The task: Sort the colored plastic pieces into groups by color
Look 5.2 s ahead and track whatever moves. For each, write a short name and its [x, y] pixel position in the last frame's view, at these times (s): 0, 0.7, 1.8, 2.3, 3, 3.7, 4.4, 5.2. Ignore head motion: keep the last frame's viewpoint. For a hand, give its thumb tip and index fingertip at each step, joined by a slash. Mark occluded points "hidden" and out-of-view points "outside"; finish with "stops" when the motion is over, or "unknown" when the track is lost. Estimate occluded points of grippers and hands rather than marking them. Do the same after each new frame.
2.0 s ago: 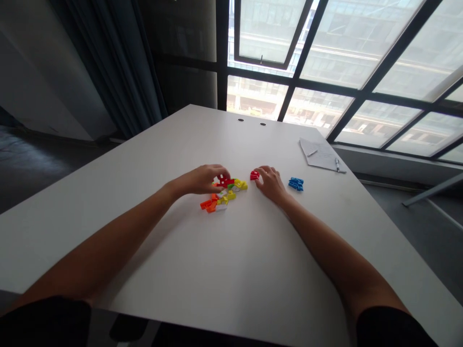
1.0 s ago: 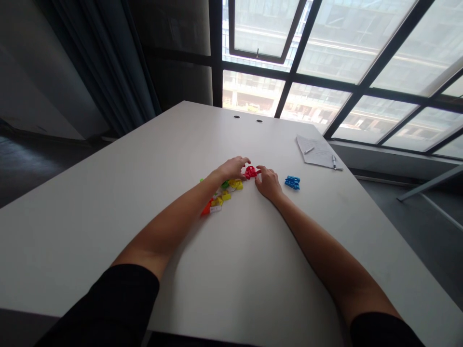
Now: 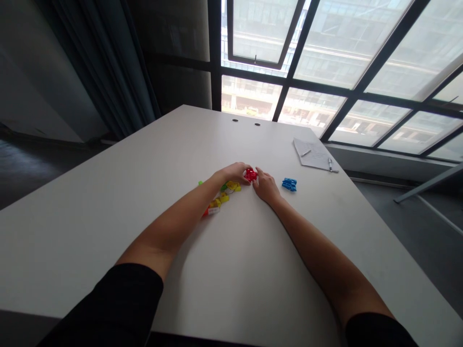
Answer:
yellow plastic piece: [237, 188] [237, 188] [259, 194] [258, 195] [258, 196] [267, 176] stops
yellow plastic piece: [231, 184] hidden [249, 195] [253, 193] [254, 196] [267, 177] stops
yellow plastic piece: [224, 198] [224, 198] [224, 198] [224, 198] [224, 198] [224, 198] [223, 200] [268, 184]
left hand: [250, 184]/[252, 172] [233, 180]/[235, 180] [247, 217]/[253, 204] [253, 216]/[255, 199] [249, 218]/[255, 205] [248, 218]/[251, 215] [253, 243]/[253, 245] [253, 239]/[255, 241]
right hand: [254, 180]/[255, 167] [243, 186]/[238, 182] [263, 196]/[259, 187] [262, 198]/[256, 187] [253, 199]/[256, 186] [267, 178]/[265, 165] [229, 203]/[224, 197] [267, 185]/[267, 183]

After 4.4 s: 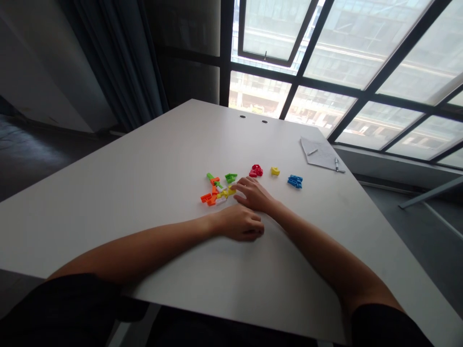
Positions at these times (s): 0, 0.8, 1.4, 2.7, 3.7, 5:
yellow plastic piece: [231, 192] [274, 180] stops
yellow plastic piece: [223, 195] [223, 195] [223, 195] [275, 185] stops
orange plastic pieces: [211, 196] [211, 196] [211, 196] [211, 196] [215, 195] [227, 205]
left hand: [259, 235]/[258, 236] [258, 231]/[260, 233] [262, 256]/[264, 257] [267, 268]/[269, 268] [224, 198]/[229, 179] [223, 211]/[231, 205]
right hand: [235, 196]/[231, 190] [273, 181]/[273, 179] [248, 193]/[243, 190] [277, 188]/[274, 182] [261, 200]/[255, 197] [243, 193]/[234, 182]

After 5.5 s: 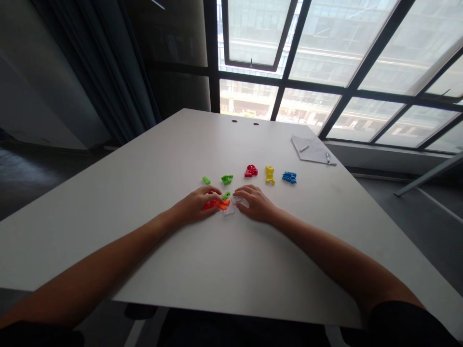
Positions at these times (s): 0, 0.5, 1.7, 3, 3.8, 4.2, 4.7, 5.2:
orange plastic pieces: [218, 204] [221, 206] [230, 213] [228, 210] [248, 206] [269, 195] [274, 195] [275, 195]
green plastic pieces: [226, 179] [226, 179] [226, 179] [226, 179] [226, 186] [243, 193] [253, 195] [255, 195]
white plastic pieces: [237, 200] [261, 197] hidden [295, 196] [295, 196] [295, 196] [298, 197] [300, 197]
left hand: [218, 207]/[223, 204] [222, 209]/[229, 207] [232, 216]/[239, 211] [222, 207]/[214, 207] [232, 194]/[234, 186] [249, 200]/[248, 193] [260, 199]/[264, 193] [260, 200]/[267, 192]
right hand: [238, 204]/[232, 196] [263, 199]/[257, 193] [255, 208]/[251, 192] [256, 223]/[244, 210] [248, 218]/[240, 210] [267, 204]/[262, 198] [270, 203]/[268, 187] [277, 199]/[280, 181]

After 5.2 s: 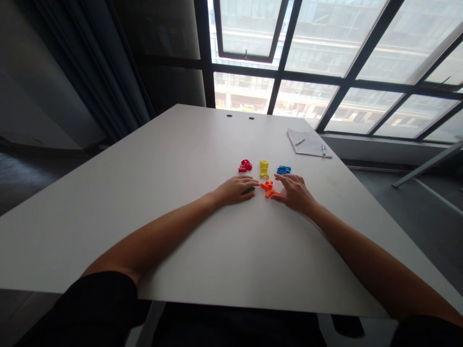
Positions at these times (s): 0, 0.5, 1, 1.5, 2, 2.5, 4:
left hand: [254, 195]/[261, 187] [251, 194]/[256, 186] [245, 198]/[245, 177] [247, 193]/[250, 179] [246, 193]/[249, 179] [242, 188]/[239, 185] [232, 252]/[244, 208]
right hand: [271, 194]/[274, 176] [288, 191]/[284, 185] [290, 194]/[288, 182] [290, 193]/[288, 181] [289, 193]/[287, 181] [290, 193]/[287, 181] [250, 253]/[248, 210]

